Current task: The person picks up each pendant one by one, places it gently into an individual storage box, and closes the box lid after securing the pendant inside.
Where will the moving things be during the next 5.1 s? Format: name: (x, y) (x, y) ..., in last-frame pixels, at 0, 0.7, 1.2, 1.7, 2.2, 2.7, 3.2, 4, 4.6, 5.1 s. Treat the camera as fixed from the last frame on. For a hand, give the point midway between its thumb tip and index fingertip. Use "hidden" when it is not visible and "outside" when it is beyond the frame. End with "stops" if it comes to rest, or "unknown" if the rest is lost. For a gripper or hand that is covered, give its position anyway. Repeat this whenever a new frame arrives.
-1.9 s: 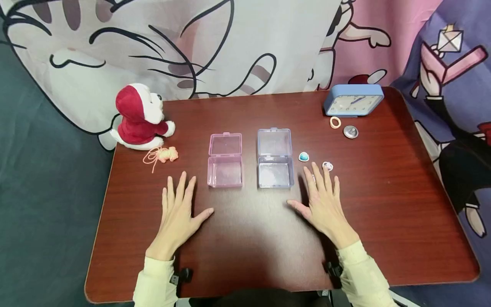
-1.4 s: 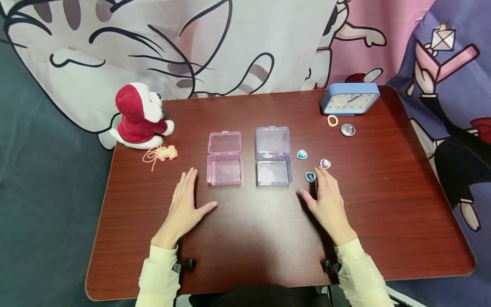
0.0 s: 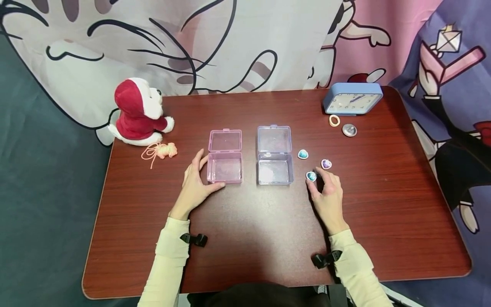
teal heart pendant: (311, 177) (310, 170) (296, 161) (263, 155) (230, 158) (216, 161) (215, 164) (218, 169) (221, 174) (221, 174)
right hand: (313, 175) (312, 169) (297, 159) (263, 153) (229, 156) (213, 160) (212, 163) (213, 163) (235, 151) (292, 138)

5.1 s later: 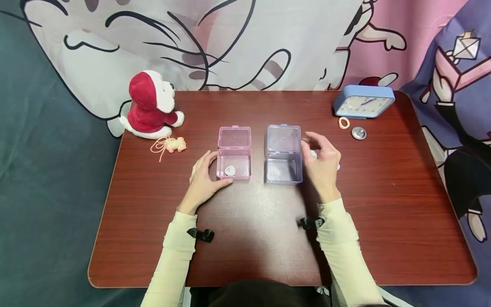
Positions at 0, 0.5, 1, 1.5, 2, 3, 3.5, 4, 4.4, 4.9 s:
teal heart pendant: (313, 154) (313, 154) (311, 155) (311, 155) (311, 154) (275, 152) (248, 157) (240, 158) stops
right hand: (303, 138) (313, 149) (311, 153) (311, 153) (312, 151) (274, 150) (245, 155) (236, 157) stops

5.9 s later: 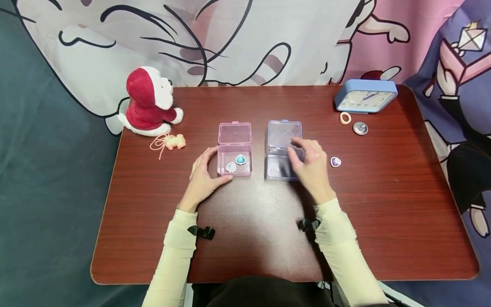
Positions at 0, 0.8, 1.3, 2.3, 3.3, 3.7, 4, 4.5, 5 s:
purple heart pendant: (335, 162) (335, 162) (335, 162) (335, 161) (320, 157) (306, 153) (296, 154) (286, 158) (285, 159)
left hand: (224, 162) (265, 162) (274, 162) stops
right hand: (290, 145) (331, 159) (332, 161) (335, 161) (322, 155) (308, 153) (297, 154) (286, 158) (285, 159)

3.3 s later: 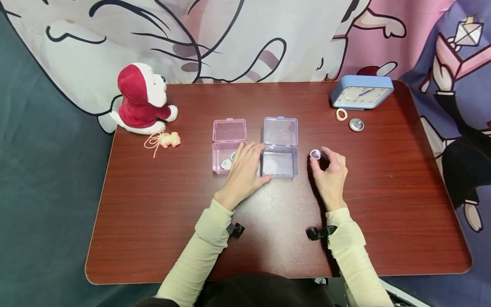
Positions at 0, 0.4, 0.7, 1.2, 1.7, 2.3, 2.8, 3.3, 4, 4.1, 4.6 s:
purple heart pendant: (315, 154) (301, 151) (292, 152) (281, 156) (280, 157) (277, 160) stops
right hand: (318, 152) (304, 150) (293, 151) (281, 155) (280, 156) (282, 155) (299, 134) (306, 127) (292, 156) (290, 158) (285, 162)

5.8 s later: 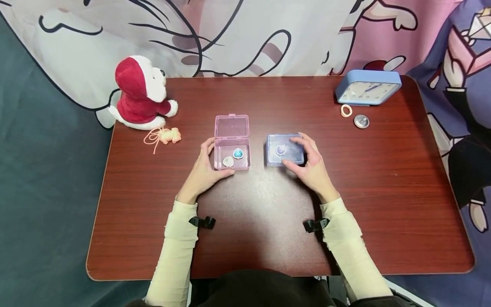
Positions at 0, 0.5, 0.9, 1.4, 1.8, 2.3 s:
right hand: (287, 151) (260, 121) (240, 114) (240, 122) (227, 151) (227, 152)

